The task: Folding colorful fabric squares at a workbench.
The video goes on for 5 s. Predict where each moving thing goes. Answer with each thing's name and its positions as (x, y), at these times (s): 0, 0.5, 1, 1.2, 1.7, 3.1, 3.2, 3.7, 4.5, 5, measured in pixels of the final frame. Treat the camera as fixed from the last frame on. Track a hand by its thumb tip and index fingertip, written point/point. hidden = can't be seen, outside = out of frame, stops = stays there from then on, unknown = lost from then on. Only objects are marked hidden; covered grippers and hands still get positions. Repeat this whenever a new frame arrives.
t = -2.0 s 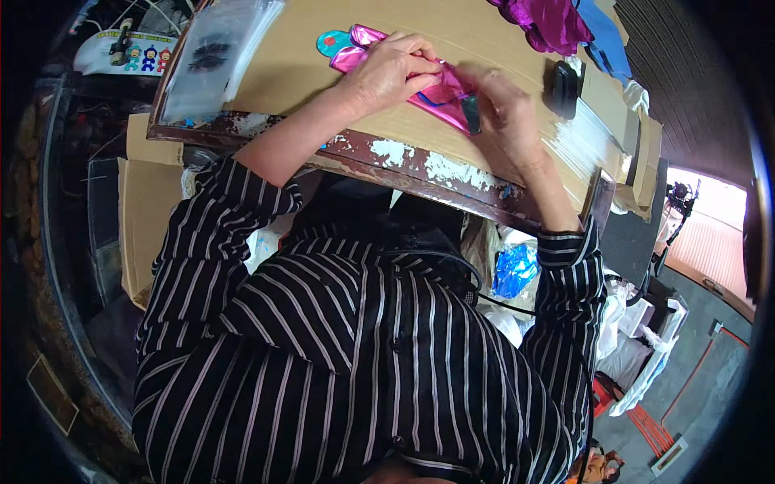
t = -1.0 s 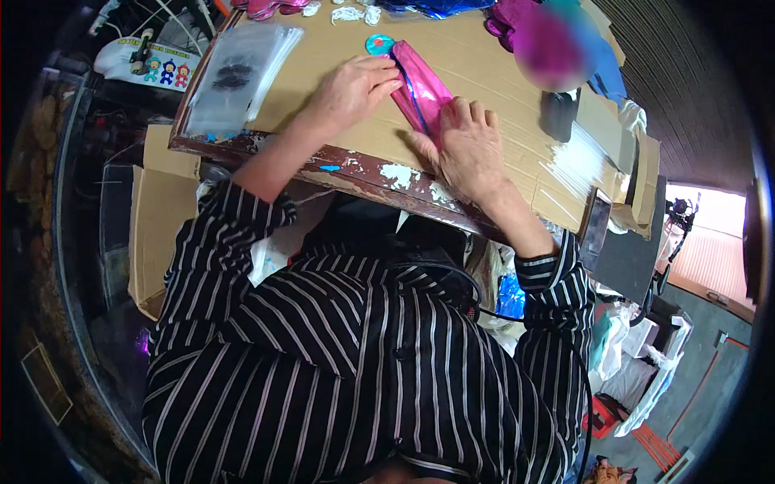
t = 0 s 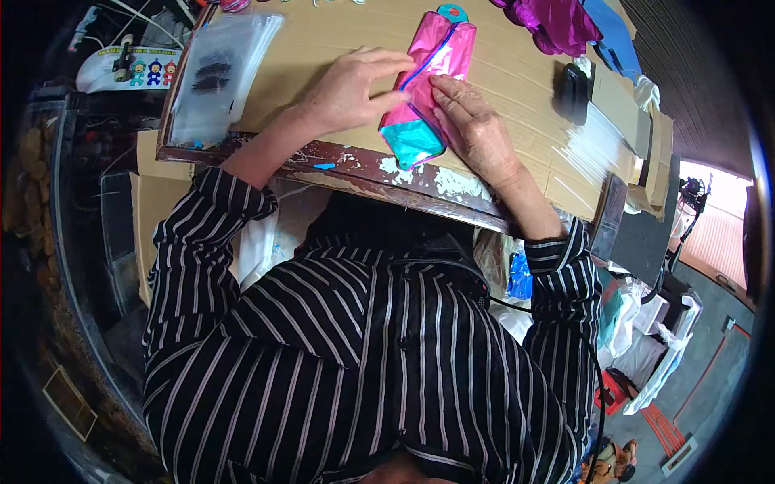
left hand: (403, 93)/(416, 65) (409, 118)/(422, 70) (410, 118)/(425, 72) (411, 127)/(428, 101) (407, 132)/(419, 123) (410, 131)/(417, 122) (409, 131)/(418, 121) (385, 83)/(414, 79) (388, 104)/(401, 96) (390, 108)/(403, 97)
right hand: (437, 116)/(436, 92) (434, 117)/(427, 89) (434, 117)/(426, 87) (433, 117)/(425, 88) (434, 80)/(438, 39) (467, 106)/(450, 82) (463, 108)/(445, 82) (462, 111)/(440, 83) (458, 115)/(450, 91) (454, 118)/(446, 106)

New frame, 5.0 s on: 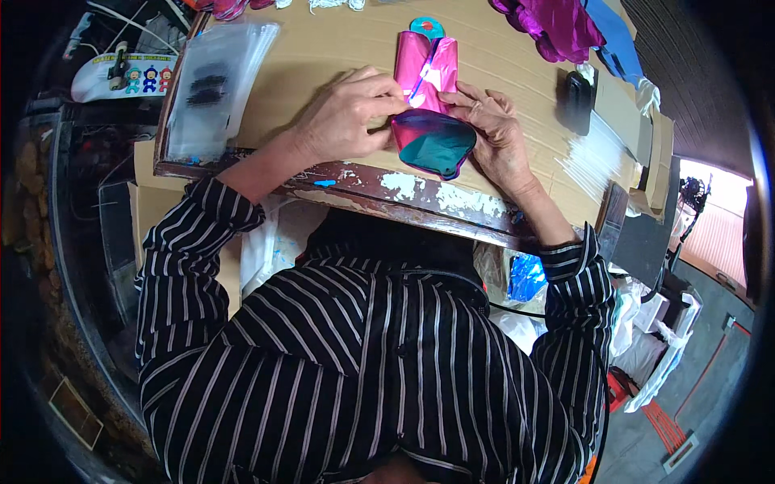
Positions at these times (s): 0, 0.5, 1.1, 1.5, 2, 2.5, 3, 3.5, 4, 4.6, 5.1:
left hand: (390, 120)/(403, 108) (393, 130)/(393, 114) (396, 122)/(383, 115) (400, 126)/(384, 124) (403, 125)/(385, 123) (407, 121)/(384, 123) (397, 109)/(374, 101) (435, 111)/(441, 55) unknown
right hand: (455, 128)/(447, 116) (450, 134)/(457, 121) (441, 130)/(455, 129) (441, 137)/(453, 136) (445, 137)/(455, 138) (446, 129)/(453, 132) (446, 125)/(455, 131) (447, 125)/(454, 131) (460, 116)/(458, 112) (439, 66)/(435, 63) (435, 62)/(431, 63)

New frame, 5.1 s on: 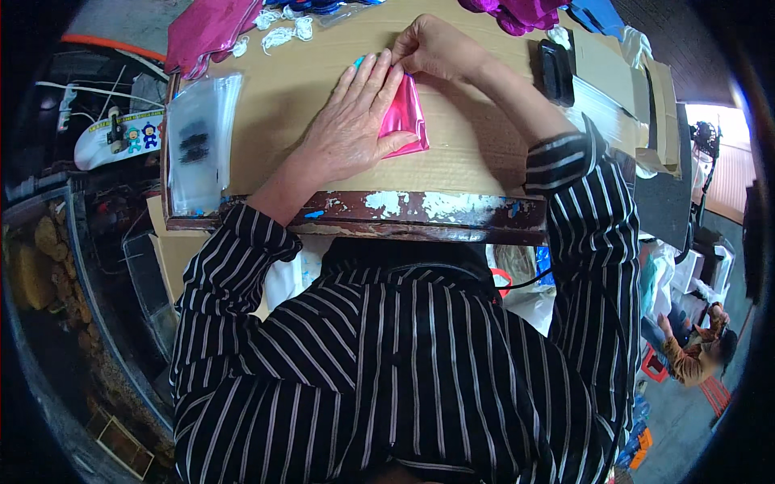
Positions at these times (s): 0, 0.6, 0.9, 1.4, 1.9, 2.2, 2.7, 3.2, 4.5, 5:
pink and teal foil balloon: (402, 114) (403, 112) (404, 112) (403, 113) (403, 112) (405, 112) (396, 108) (395, 106) (409, 92) (430, 103)
left hand: (413, 138)/(397, 66) (415, 137)/(399, 65) (416, 140)/(404, 63) (419, 141)/(405, 58) (420, 142)/(418, 66) (421, 142)/(418, 72) (400, 115)/(390, 59) (376, 85)/(355, 87) (376, 74)/(380, 68) (383, 107)/(378, 94)
right hand: (401, 66)/(398, 68) (415, 91)/(426, 80) (416, 88)/(426, 74) (408, 86)/(411, 84) (415, 83)/(415, 83) (421, 77)/(428, 83) (415, 96)/(433, 104) (414, 94)/(433, 104) (446, 80)/(443, 73) (465, 109)/(465, 97)

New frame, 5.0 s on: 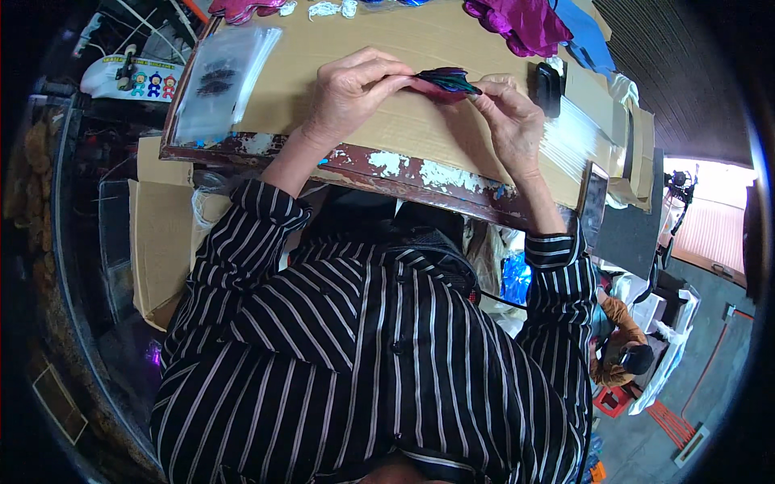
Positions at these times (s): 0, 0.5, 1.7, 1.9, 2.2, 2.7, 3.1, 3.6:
pink and teal foil balloon: (443, 85) (430, 126) (431, 135) (431, 136) (427, 139) (424, 138) (428, 138) (458, 100)
left hand: (405, 78)/(403, 67) (412, 95)/(409, 93) (402, 112)/(411, 106) (393, 121)/(409, 114) (392, 124)/(410, 113) (425, 116)/(401, 96) (423, 128)/(408, 111) (448, 139)/(468, 122)
right hand: (470, 97)/(471, 88) (459, 113)/(461, 112) (457, 117)/(458, 113) (465, 128)/(457, 116) (464, 152)/(453, 122) (458, 158)/(449, 121) (460, 155)/(454, 117) (482, 111)/(468, 113)

